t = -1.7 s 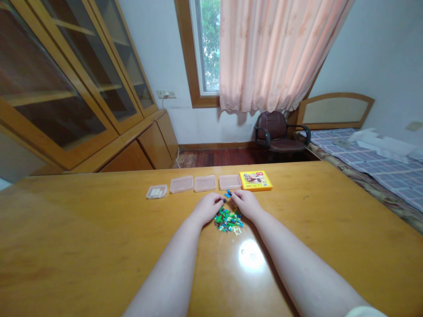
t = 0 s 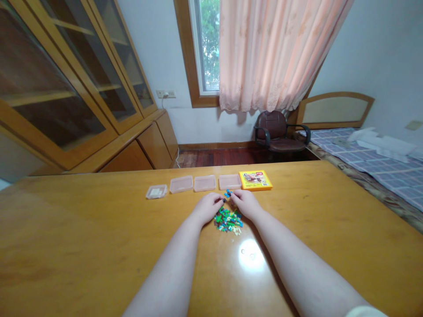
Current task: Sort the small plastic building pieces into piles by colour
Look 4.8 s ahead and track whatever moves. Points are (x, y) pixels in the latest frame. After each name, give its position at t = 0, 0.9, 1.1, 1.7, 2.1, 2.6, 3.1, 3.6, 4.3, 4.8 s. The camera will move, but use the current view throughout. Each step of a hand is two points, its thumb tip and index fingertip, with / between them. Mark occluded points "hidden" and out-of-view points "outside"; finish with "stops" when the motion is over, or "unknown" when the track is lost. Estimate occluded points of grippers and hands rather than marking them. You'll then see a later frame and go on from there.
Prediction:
left hand: (223, 201)/(226, 201) (223, 201)/(226, 202) (223, 201)/(225, 202) (217, 195)/(220, 194) (225, 203)/(227, 204) (225, 207)/(229, 207) (223, 204)/(222, 211) (222, 201)/(219, 210) (224, 204)/(227, 207) (222, 200)/(219, 208)
right hand: (231, 195)/(232, 203) (231, 195)/(232, 203) (231, 194)/(233, 202) (236, 188)/(234, 196) (233, 193)/(238, 208) (232, 197)/(234, 207) (231, 197)/(232, 208) (233, 194)/(231, 204) stops

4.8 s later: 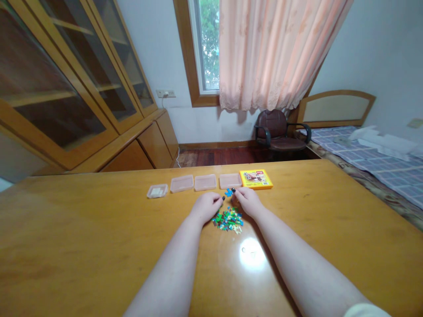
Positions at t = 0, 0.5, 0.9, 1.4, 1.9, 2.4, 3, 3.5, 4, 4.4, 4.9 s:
right hand: (234, 192)/(233, 203) (232, 193)/(230, 201) (230, 199)/(230, 208) (230, 197)/(230, 206) (229, 199)/(230, 210) (230, 197)/(230, 205) (231, 194)/(231, 203) (231, 194)/(232, 204) (231, 200)/(232, 212) stops

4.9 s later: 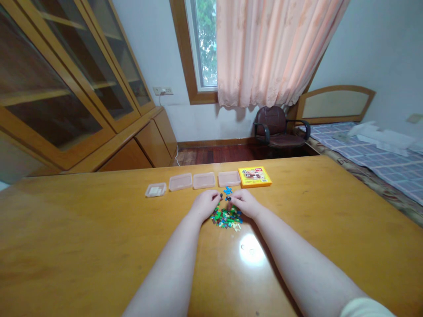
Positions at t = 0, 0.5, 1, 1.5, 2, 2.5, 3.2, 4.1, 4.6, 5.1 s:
right hand: (228, 197)/(229, 208) (228, 196)/(228, 205) (232, 190)/(232, 199) (230, 192)/(231, 201) (229, 194)/(230, 201) (233, 187)/(233, 197) (232, 187)/(233, 199) (238, 184)/(238, 196) (233, 188)/(234, 200) (230, 195)/(233, 206)

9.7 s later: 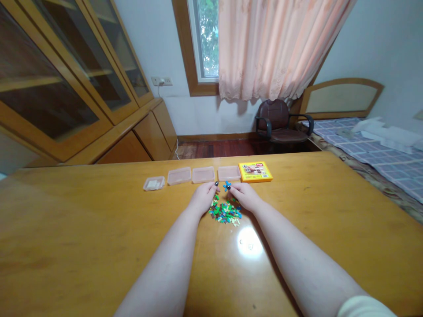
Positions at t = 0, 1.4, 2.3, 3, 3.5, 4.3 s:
right hand: (229, 189)/(229, 199) (240, 189)/(244, 202) (234, 194)/(231, 199) (232, 198)/(229, 202) (237, 192)/(241, 206) (236, 191)/(236, 202)

